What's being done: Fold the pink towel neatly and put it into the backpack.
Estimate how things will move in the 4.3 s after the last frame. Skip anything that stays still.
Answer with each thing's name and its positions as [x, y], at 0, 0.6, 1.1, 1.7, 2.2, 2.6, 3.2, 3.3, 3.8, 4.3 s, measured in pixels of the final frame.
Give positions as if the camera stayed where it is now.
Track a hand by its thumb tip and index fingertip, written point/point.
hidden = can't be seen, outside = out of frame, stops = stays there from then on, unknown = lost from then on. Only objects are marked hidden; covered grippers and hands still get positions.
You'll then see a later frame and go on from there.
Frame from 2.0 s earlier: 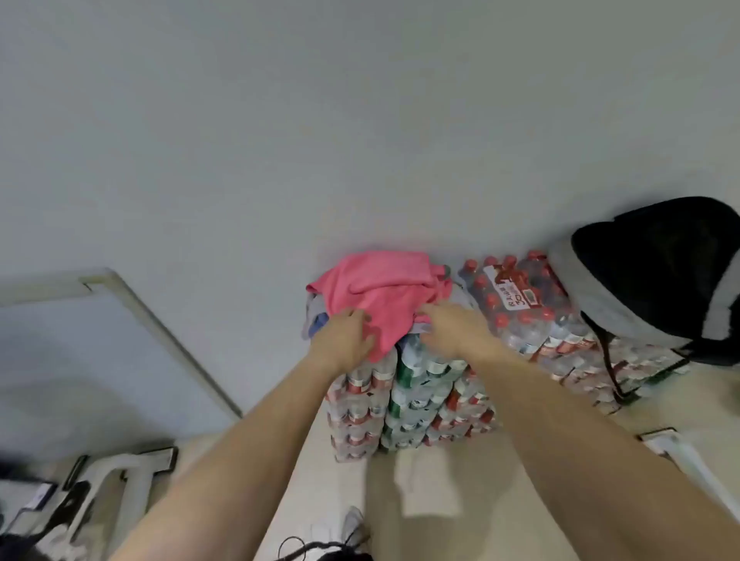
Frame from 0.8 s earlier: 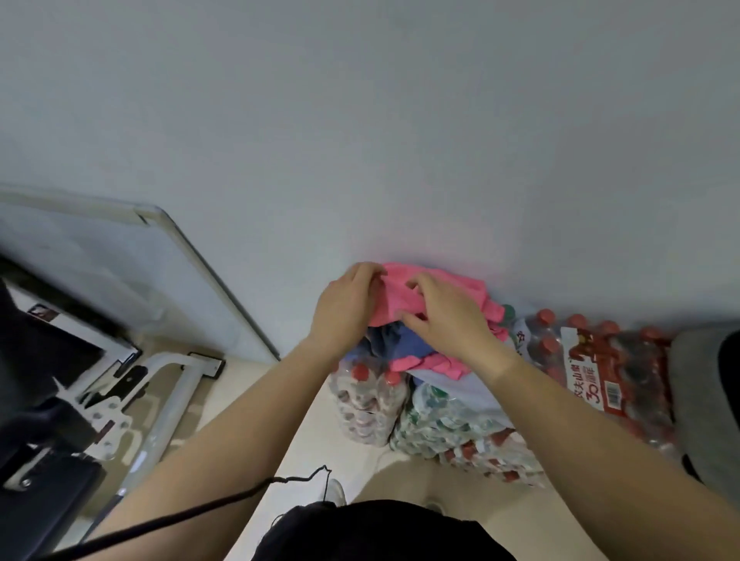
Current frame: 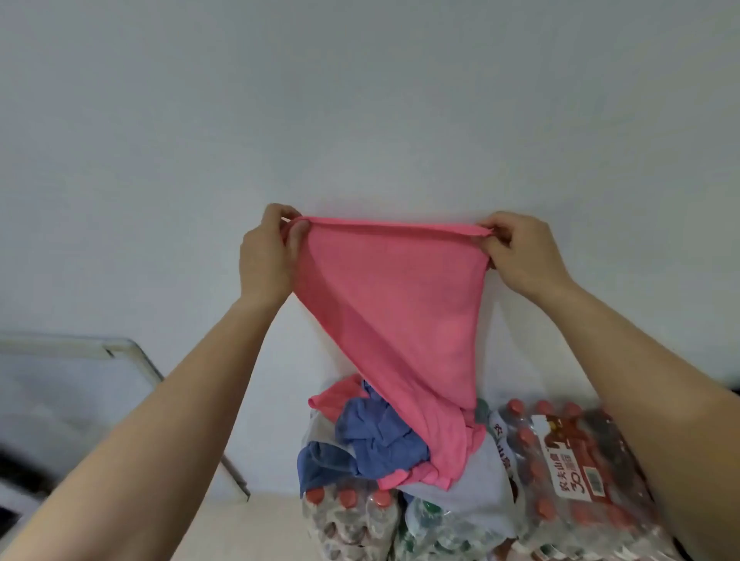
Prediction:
pink towel: [405, 312] [416, 402] [377, 377] [464, 366] [438, 385] [505, 367] [445, 417] [445, 419] [442, 418] [454, 416]
left hand: [299, 219]/[297, 219] [405, 362]/[404, 345] [301, 304]/[302, 302] [422, 297]/[413, 294] [383, 296]/[381, 292] [395, 295]/[393, 296] [504, 437]/[509, 439] [506, 441]/[511, 441] [498, 445]/[498, 437] [505, 431]/[507, 427]
right hand: [481, 238]/[469, 235] [397, 348]/[413, 362] [440, 394]/[444, 393] [428, 276]/[427, 281] [491, 360]/[506, 379] [581, 296]/[591, 317] [537, 458]/[519, 438] [533, 469]/[513, 437] [512, 437]/[509, 421] [517, 439]/[509, 416]

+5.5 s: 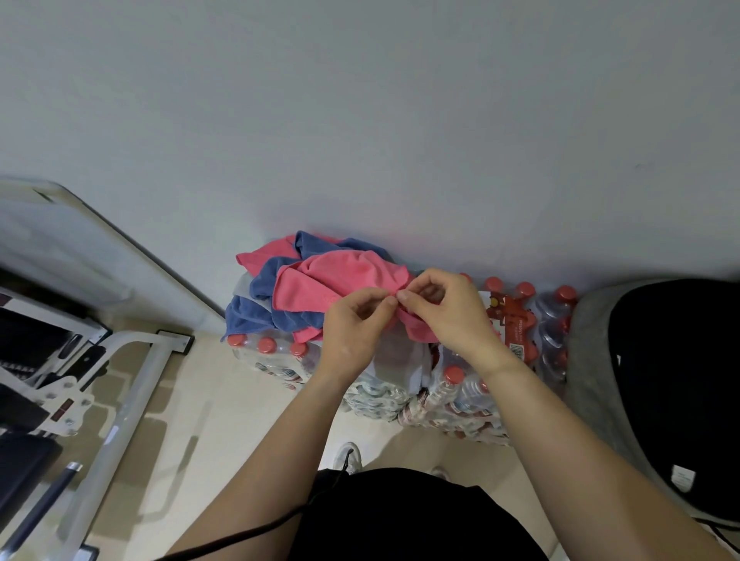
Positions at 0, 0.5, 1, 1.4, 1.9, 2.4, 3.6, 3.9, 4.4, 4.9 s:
pink towel: [345, 281] [351, 307] [342, 313] [337, 294] [360, 284] [446, 120] [446, 314] [445, 328] [451, 324] [446, 314]
left hand: [393, 299]/[400, 300] [293, 255]/[303, 251] [262, 274]/[275, 269] [228, 225]/[241, 221] [270, 187]/[282, 185] outside [366, 241]/[372, 259] [373, 335]/[377, 328] [374, 312]/[388, 303] [370, 299]/[385, 291]
right hand: [398, 293]/[403, 295] [381, 352]/[368, 368] [391, 311]/[392, 315] [432, 273]/[435, 260] [478, 289]/[481, 288] outside [539, 262]/[533, 288] [537, 334]/[521, 319] [537, 285]/[522, 276] [532, 304]/[519, 289]

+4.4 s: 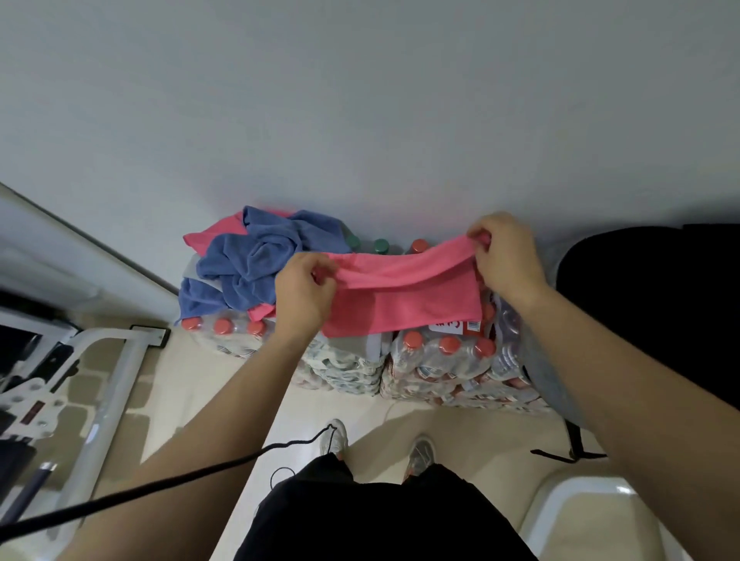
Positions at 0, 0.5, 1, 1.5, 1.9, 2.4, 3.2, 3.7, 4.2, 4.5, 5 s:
pink towel: [402, 289] [399, 280] [397, 282] [393, 281] [389, 284] [386, 286] [389, 272] [445, 286] [439, 287] [434, 286] [437, 299]
left hand: [323, 283]/[337, 273] [319, 271]/[335, 261] [319, 316]/[330, 307] [378, 292]/[371, 258] [366, 272]/[365, 255] [335, 255]/[326, 252] [358, 229]/[338, 211] [454, 263]/[449, 248] [421, 284]/[439, 267] [404, 284]/[394, 265] [408, 290]/[416, 254]
right hand: [486, 243]/[471, 236] [484, 264]/[471, 251] [477, 299]/[466, 289] [406, 287]/[406, 251] [407, 290]/[407, 250] [401, 305]/[400, 258] [387, 301]/[393, 258] [467, 322]/[465, 298] [458, 280]/[457, 255] [431, 293]/[442, 256] [434, 272]/[413, 258]

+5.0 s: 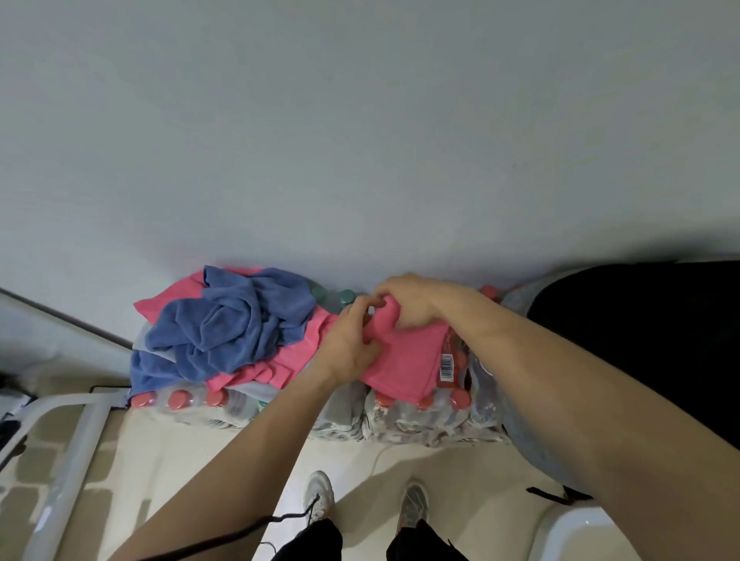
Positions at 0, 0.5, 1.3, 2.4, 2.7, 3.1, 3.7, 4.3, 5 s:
pink towel: [405, 353] [412, 369] [414, 337] [415, 350] [414, 351] [414, 354] [451, 372] [579, 357] [581, 350]
left hand: [373, 347]/[380, 307] [397, 339]/[377, 334] [389, 323]/[391, 310] [410, 338]/[404, 315] [410, 338]/[406, 313] [407, 346]/[410, 323] [439, 371]/[441, 360] [557, 354]/[574, 323] [592, 332]/[578, 313]
right hand: [400, 324]/[378, 310] [431, 359]/[441, 343] [449, 327]/[444, 310] [422, 337]/[420, 319] [424, 342]/[426, 317] [418, 348]/[421, 324] [453, 384]/[472, 369] [624, 378]/[653, 355] [607, 384]/[606, 348]

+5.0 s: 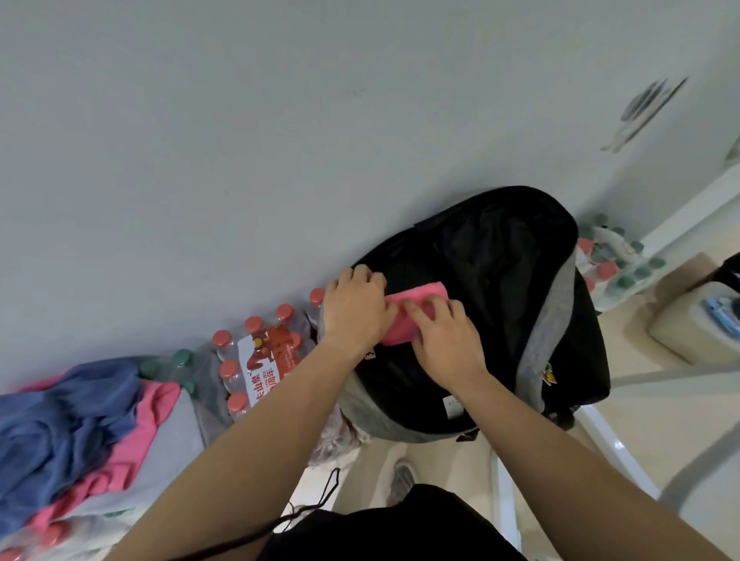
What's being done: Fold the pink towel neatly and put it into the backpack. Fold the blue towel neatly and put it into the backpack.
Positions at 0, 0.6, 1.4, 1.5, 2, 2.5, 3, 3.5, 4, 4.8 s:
pink towel: [410, 312] [397, 282] [400, 268] [399, 268] [397, 269] [400, 258] [408, 261] stops
left hand: [388, 301]/[377, 288] [359, 276]/[357, 265] [366, 290]/[368, 280] [365, 294]/[367, 279] [373, 305]/[379, 281] [311, 293]/[309, 263] [109, 403]/[121, 390] outside outside outside
right hand: [420, 338]/[412, 308] [422, 304]/[398, 281] [394, 316]/[384, 269] [395, 315]/[383, 270] [416, 302]/[398, 258] [364, 293]/[359, 264] [174, 395]/[177, 368] [57, 458]/[37, 429] [31, 416]/[18, 415] outside

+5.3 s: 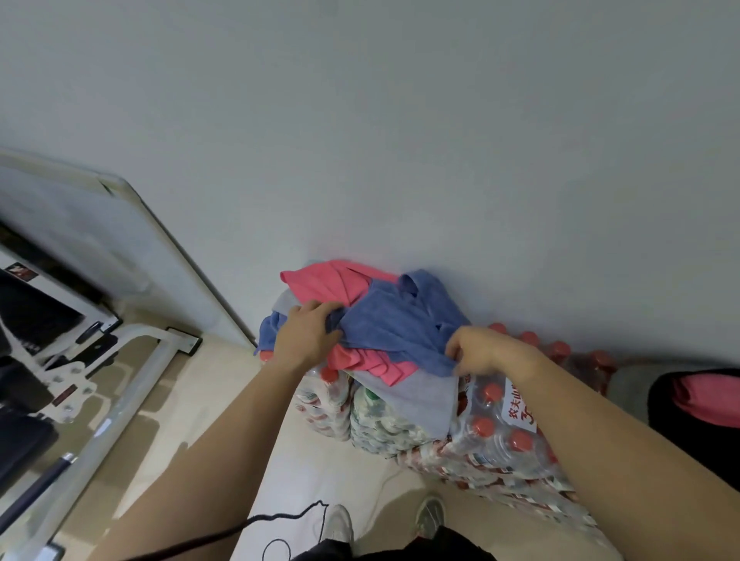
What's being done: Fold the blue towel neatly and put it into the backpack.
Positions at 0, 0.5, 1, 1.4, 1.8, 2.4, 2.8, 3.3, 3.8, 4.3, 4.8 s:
blue towel: [402, 322] [409, 337] [405, 298] [402, 262] [396, 281] [413, 298] [436, 290] [463, 305] [459, 308] [477, 309] [446, 336]
left hand: [338, 332]/[338, 305] [348, 339]/[347, 337] [332, 272]/[322, 282] [317, 164]/[316, 174] [405, 191]/[401, 198] [405, 242]/[404, 243] [448, 247]/[432, 261] [448, 241]/[451, 255] [446, 257]/[438, 272] [396, 244]/[398, 249] [466, 270]/[471, 278]
right hand: [463, 369]/[457, 373] [371, 321]/[354, 315] [436, 252]/[463, 259] [536, 233]/[555, 249] [469, 241]/[466, 231] [461, 271]/[450, 268] [497, 211]/[496, 231] [567, 228]/[563, 217] [531, 228]/[522, 235] [624, 270]/[617, 273] [474, 284]/[473, 284]

